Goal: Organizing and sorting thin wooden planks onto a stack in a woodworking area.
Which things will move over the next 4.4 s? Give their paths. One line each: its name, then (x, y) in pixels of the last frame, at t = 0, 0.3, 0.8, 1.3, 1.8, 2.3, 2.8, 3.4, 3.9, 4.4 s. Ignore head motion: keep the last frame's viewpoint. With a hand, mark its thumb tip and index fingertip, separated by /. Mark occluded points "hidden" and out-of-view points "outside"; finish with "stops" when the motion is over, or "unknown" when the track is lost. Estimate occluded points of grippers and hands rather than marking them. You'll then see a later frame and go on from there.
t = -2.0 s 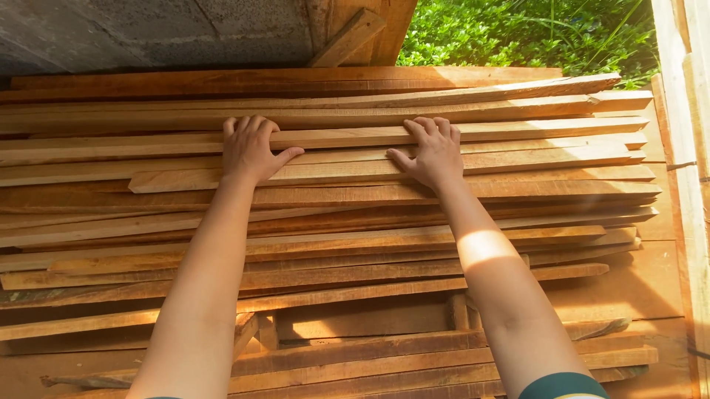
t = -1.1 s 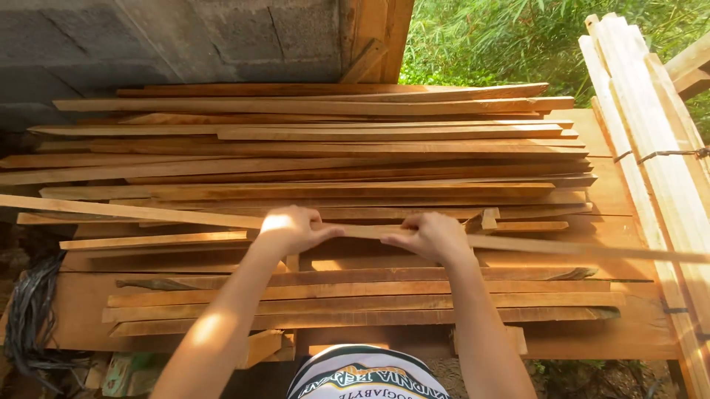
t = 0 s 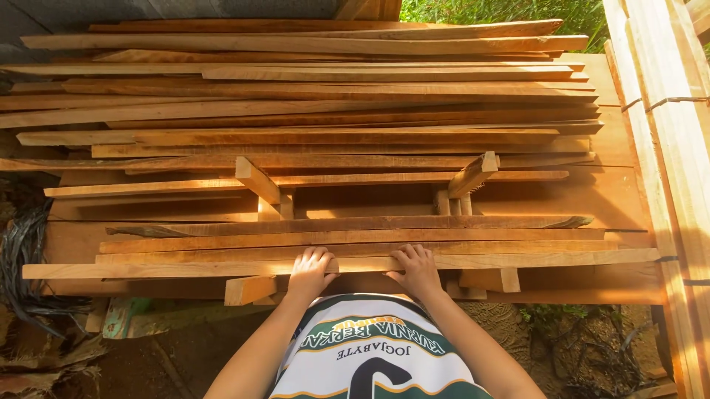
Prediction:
pale wooden plank: (344, 265) (342, 262) (344, 261) (344, 261) (343, 263) (342, 251) (344, 249) (346, 264) stops
left hand: (335, 276)/(332, 256) (332, 273)/(332, 254) (334, 268)/(331, 257) (328, 271)/(328, 253) (330, 274)/(329, 253) (331, 258)/(327, 245) (326, 259)/(325, 241) (326, 276)/(327, 256) stops
right hand: (388, 276)/(392, 255) (393, 273)/(392, 253) (390, 267)/(397, 256) (386, 269)/(388, 252) (391, 272)/(390, 250) (384, 256)/(386, 242) (385, 257)/(384, 239) (388, 271)/(385, 253) stops

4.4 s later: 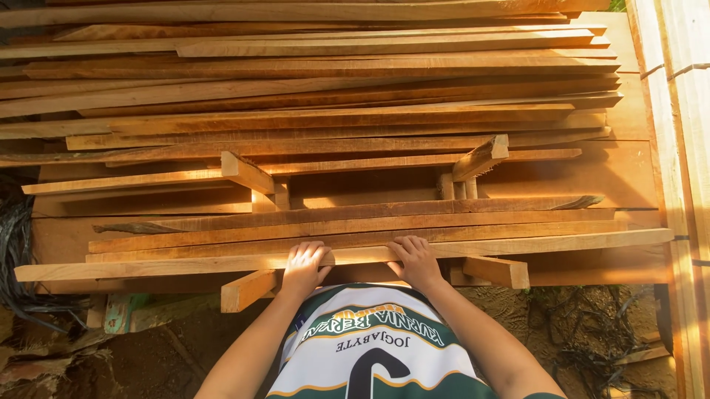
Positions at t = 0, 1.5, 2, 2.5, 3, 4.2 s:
pale wooden plank: (347, 256) (343, 204) stops
long pale wooden plank: (305, 11) (305, 11) (305, 11) (305, 11) (305, 11) (334, 27)
brown wooden plank: (318, 67) (318, 67) (318, 67) (318, 94) (325, 117) (325, 117)
left hand: (329, 269)/(329, 249) (331, 174)/(329, 171) (319, 86)/(308, 62) (308, 102)/(300, 84) (317, 93)/(299, 70) (299, 23)/(281, 4)
right hand: (389, 261)/(389, 244) (382, 169)/(382, 162) (382, 82)/(395, 54) (384, 101)/(388, 75) (375, 87)/(389, 61) (382, 22)/(397, 4)

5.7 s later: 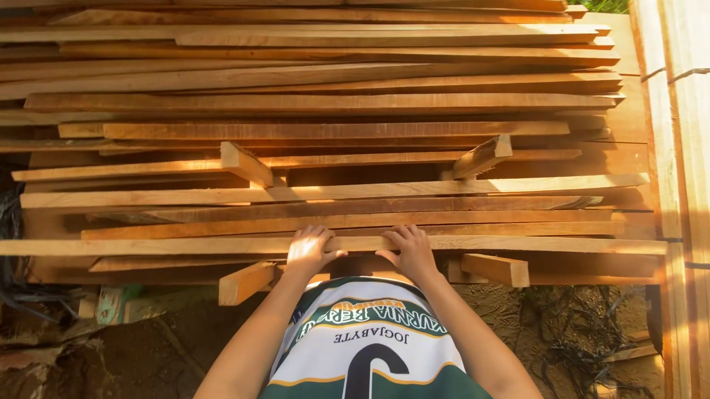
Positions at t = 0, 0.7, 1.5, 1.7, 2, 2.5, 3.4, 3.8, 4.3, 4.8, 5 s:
long pale wooden plank: (327, 244) (332, 247) (329, 250) (330, 249) (330, 250) (335, 246) (336, 249) (345, 249) (340, 249) (352, 254) (344, 251)
right hand: (379, 254)/(383, 236) (385, 256)/(386, 236) (377, 259)/(383, 244) (373, 261)/(377, 243) (372, 258)/(370, 238) (366, 255)/(374, 238) (376, 259)/(369, 239) (358, 224)/(365, 202) (361, 210)/(369, 201) (356, 218)/(366, 201) (357, 219)/(364, 201)

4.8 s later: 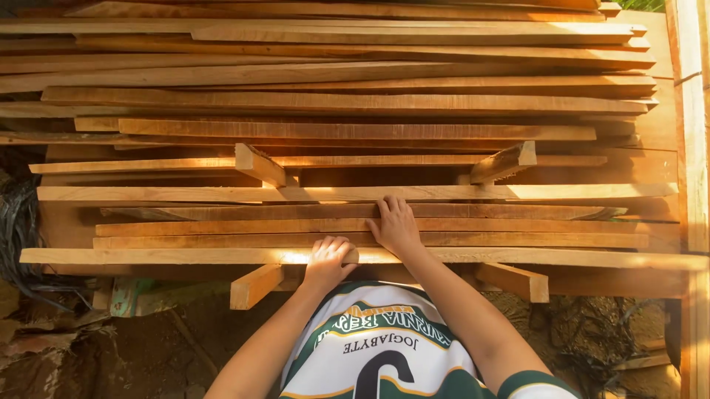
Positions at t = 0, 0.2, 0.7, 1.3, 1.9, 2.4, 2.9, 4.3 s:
pale wooden plank: (358, 194) (358, 194) (358, 194) (354, 189) (363, 187) (357, 222) (361, 234) (362, 239)
left hand: (354, 263)/(351, 243) (353, 263)/(354, 244) (368, 259)/(359, 228) (355, 212)/(347, 201) (341, 198)/(333, 186) (346, 222)/(334, 213) (345, 242)/(333, 226) (350, 259)/(336, 224)
right hand: (367, 221)/(378, 204) (368, 223)/(377, 204) (365, 223)/(376, 207) (372, 215)/(377, 201) (393, 198)/(397, 184) (390, 229)/(398, 212) (384, 243)/(388, 227) (380, 243)/(387, 228)

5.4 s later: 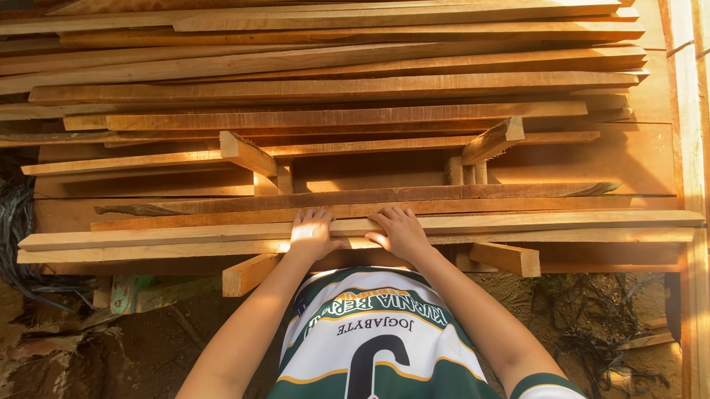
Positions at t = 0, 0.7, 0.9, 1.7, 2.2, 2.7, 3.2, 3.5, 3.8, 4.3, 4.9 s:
right hand: (368, 238)/(372, 219) (365, 237)/(370, 220) (365, 239)/(370, 222) (365, 239)/(371, 221) (361, 232)/(364, 217) (359, 234)/(364, 219) (358, 253)/(363, 219) stops

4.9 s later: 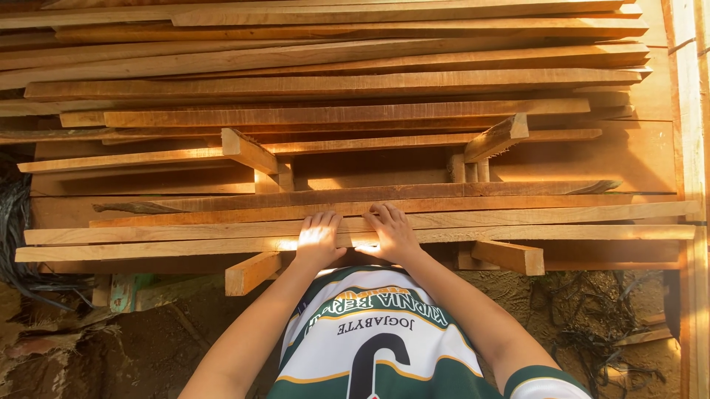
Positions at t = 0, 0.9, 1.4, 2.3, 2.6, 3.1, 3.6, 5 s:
pale plank with a knot and tapered end: (255, 59) (255, 59) (288, 56) (312, 56) (337, 78) (374, 117) (373, 139) (344, 211)
left hand: (343, 251)/(339, 219) (329, 68)/(318, 52) (323, 66)/(312, 45) (329, 44)/(310, 52) (330, 84)/(309, 75) (333, 130)/(314, 119) (371, 150)/(346, 139) (353, 220)/(347, 206)
right hand: (362, 250)/(366, 216) (385, 66)/(401, 44) (389, 57)/(403, 31) (391, 50)/(407, 34) (392, 77)/(416, 65) (447, 121)/(466, 102) (387, 149)/(402, 122) (372, 215)/(376, 201)

